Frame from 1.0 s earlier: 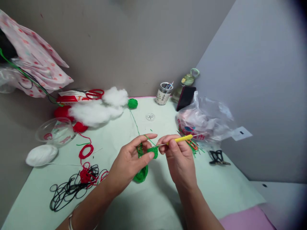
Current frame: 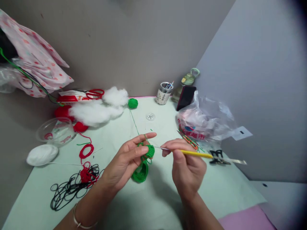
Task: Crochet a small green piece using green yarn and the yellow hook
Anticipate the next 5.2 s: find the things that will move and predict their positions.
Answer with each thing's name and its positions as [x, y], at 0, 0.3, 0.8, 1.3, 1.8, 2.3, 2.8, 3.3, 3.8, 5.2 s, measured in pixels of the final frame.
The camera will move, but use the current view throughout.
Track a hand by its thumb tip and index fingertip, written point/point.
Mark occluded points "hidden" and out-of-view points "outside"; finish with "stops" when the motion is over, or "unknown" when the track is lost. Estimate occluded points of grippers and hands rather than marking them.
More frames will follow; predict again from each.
yellow crochet hook: [197, 154] [184, 150] [183, 149] [186, 139] [171, 182] [186, 148] [188, 145] [177, 182] [174, 169] [189, 161]
left hand: [153, 148]/[156, 135] [156, 150]/[156, 134] [159, 153]/[160, 137] [155, 154]/[157, 138] [156, 150]/[155, 133] [156, 150]/[156, 135] [152, 151]/[153, 133] [156, 150]/[156, 134] [156, 149]/[155, 134] [156, 150]/[153, 141]
right hand: [171, 149]/[163, 148] [164, 147]/[157, 149] [166, 145]/[159, 147] [173, 140]/[165, 145] [159, 156]/[151, 152] [166, 145]/[158, 145] [170, 146]/[162, 148] [160, 156]/[152, 153] [156, 153]/[149, 149] [165, 152]/[158, 151]

